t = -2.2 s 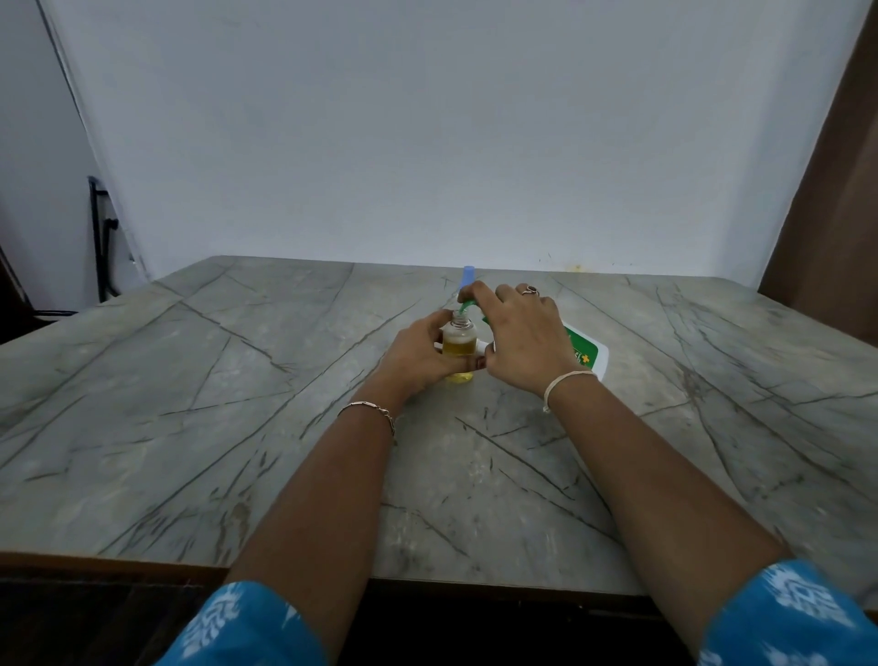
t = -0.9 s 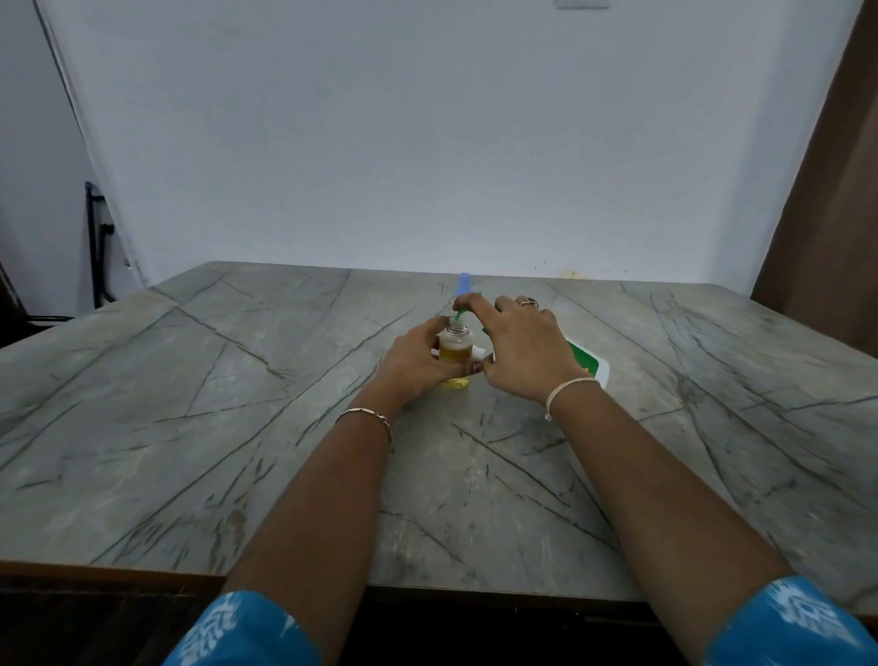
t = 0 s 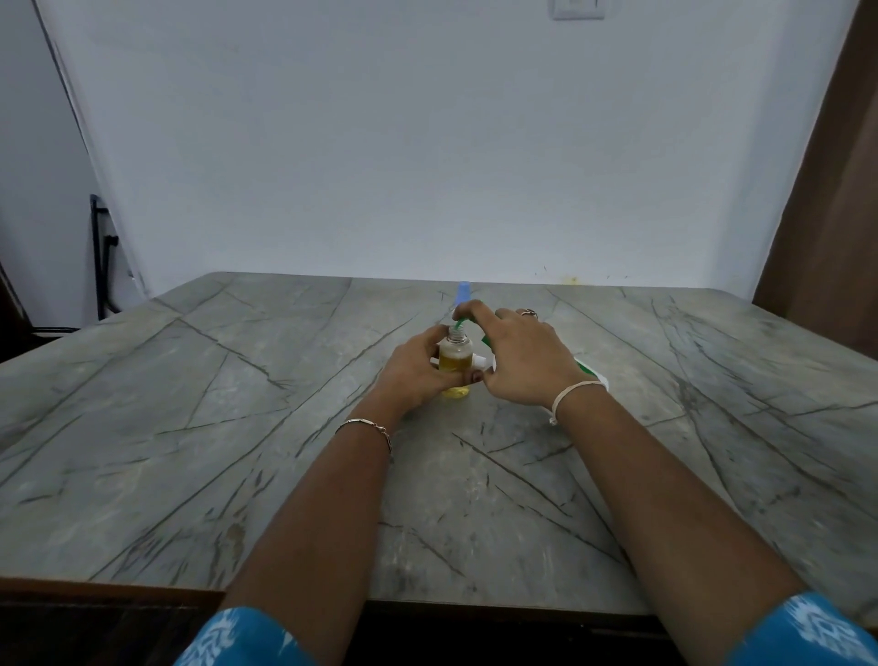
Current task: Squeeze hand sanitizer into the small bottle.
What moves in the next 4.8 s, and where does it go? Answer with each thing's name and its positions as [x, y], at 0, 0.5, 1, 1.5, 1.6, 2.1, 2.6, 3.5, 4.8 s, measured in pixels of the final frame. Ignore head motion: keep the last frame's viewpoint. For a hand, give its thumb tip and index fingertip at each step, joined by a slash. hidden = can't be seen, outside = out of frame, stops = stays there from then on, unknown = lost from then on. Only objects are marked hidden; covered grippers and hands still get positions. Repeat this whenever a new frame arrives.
right hand: [480, 373]/[460, 312] [481, 367]/[461, 306] [481, 364]/[460, 308] [473, 365]/[462, 309] [475, 364]/[462, 308] [479, 361]/[462, 309] [480, 367]/[455, 295] [496, 373]/[465, 299] [489, 367]/[462, 299]

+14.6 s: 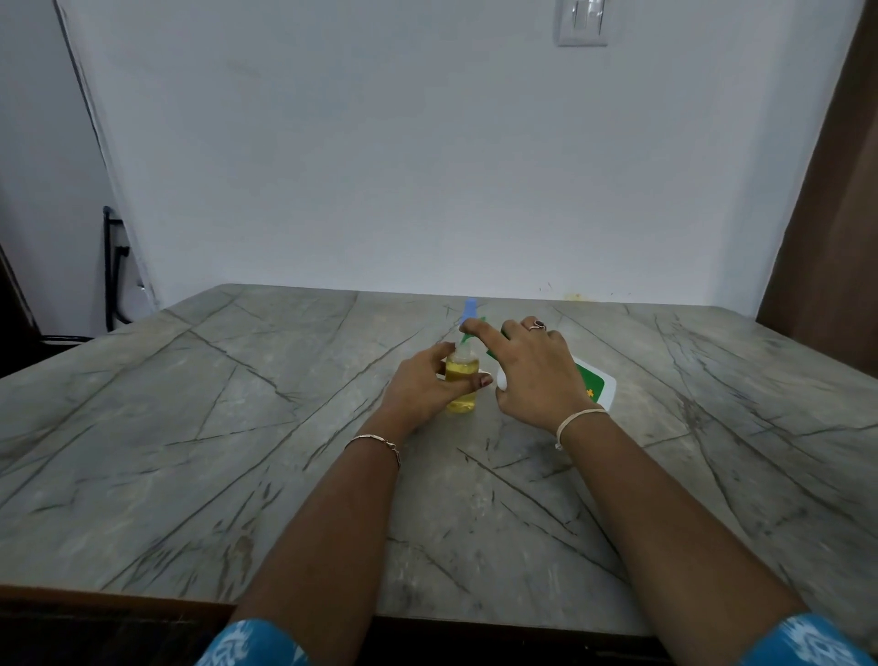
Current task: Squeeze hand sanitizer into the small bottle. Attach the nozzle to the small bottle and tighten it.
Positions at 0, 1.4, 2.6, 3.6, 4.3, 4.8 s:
small clear bottle of yellow liquid: [462, 379] [462, 379] [460, 378] [435, 373] [418, 372] [414, 369]
white sanitizer bottle with green pump: [556, 375] [553, 375] [550, 354] [557, 350] stops
white spray nozzle with dip tube: hidden hidden [478, 374] [478, 374] [466, 369] [459, 372]
left hand: [492, 376]/[461, 349] [490, 375]/[470, 352] [486, 390]/[457, 340] [459, 383]/[424, 352] [442, 386]/[410, 350] [434, 386]/[403, 350]
right hand: [493, 380]/[468, 313] [490, 378]/[471, 320] [520, 345]/[554, 257] [547, 314]/[593, 261] [464, 378]/[476, 350] [461, 374]/[469, 359]

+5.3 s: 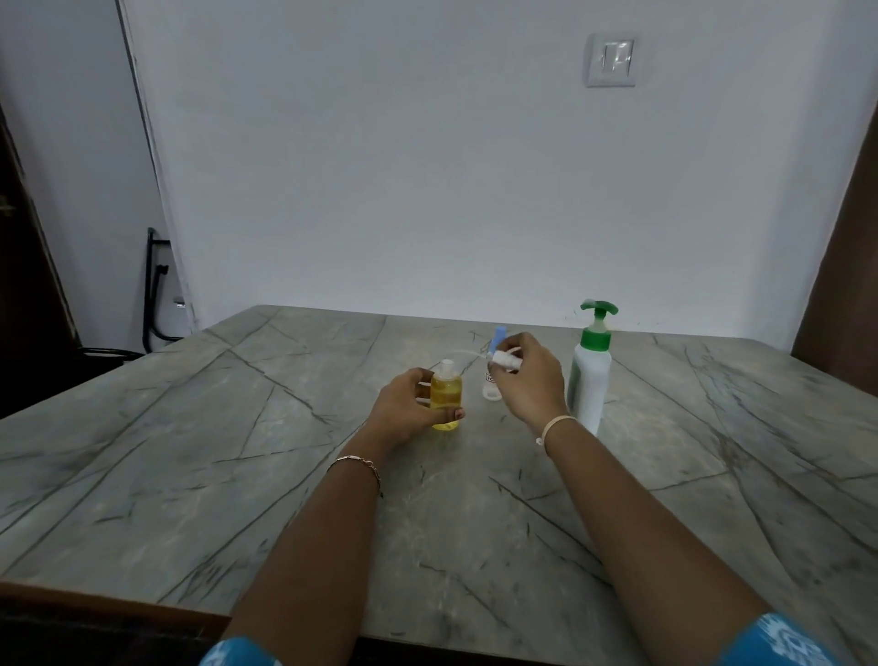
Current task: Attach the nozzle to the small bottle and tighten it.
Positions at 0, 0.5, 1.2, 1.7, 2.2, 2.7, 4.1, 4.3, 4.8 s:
small clear bottle of yellow liquid: [446, 397] [461, 405] [469, 408] stops
white spray nozzle with dip tube: [501, 358] [529, 314] [510, 308] [509, 305] [471, 358] [473, 363] stops
left hand: [464, 413]/[436, 378] [473, 423]/[453, 387] [479, 426]/[462, 390] [481, 430]/[465, 394] [478, 428]/[466, 394] [486, 421]/[471, 390] stops
right hand: [493, 359]/[499, 350] [526, 304]/[523, 304] [508, 312]/[517, 283] [508, 311]/[513, 281] [471, 363]/[467, 338] [472, 365]/[466, 345] [453, 370]/[466, 364] [451, 368]/[466, 361] [467, 372]/[476, 354]

